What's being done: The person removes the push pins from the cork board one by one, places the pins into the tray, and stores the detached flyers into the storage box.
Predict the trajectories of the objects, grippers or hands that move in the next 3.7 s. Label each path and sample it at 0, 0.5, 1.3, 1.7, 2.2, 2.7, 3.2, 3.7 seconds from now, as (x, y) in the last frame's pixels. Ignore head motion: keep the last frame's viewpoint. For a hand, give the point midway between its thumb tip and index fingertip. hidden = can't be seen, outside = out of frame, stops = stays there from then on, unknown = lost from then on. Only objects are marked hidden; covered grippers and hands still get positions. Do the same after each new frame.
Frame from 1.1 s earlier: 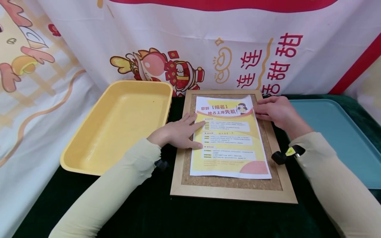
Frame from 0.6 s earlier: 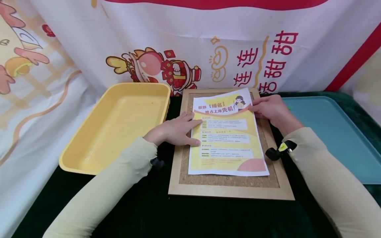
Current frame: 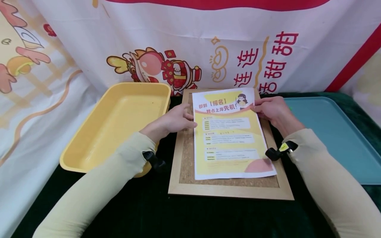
yellow and white printed flyer: (229, 132) (228, 125) (215, 112) (198, 111) (175, 109) (150, 108) (135, 112) (130, 120)
left hand: (192, 114) (194, 126) (177, 114) (162, 111) (140, 111) (118, 107) (103, 108) unknown
right hand: (248, 104) (249, 100) (239, 91) (228, 87) (206, 88) (185, 90) (171, 93) (164, 97)

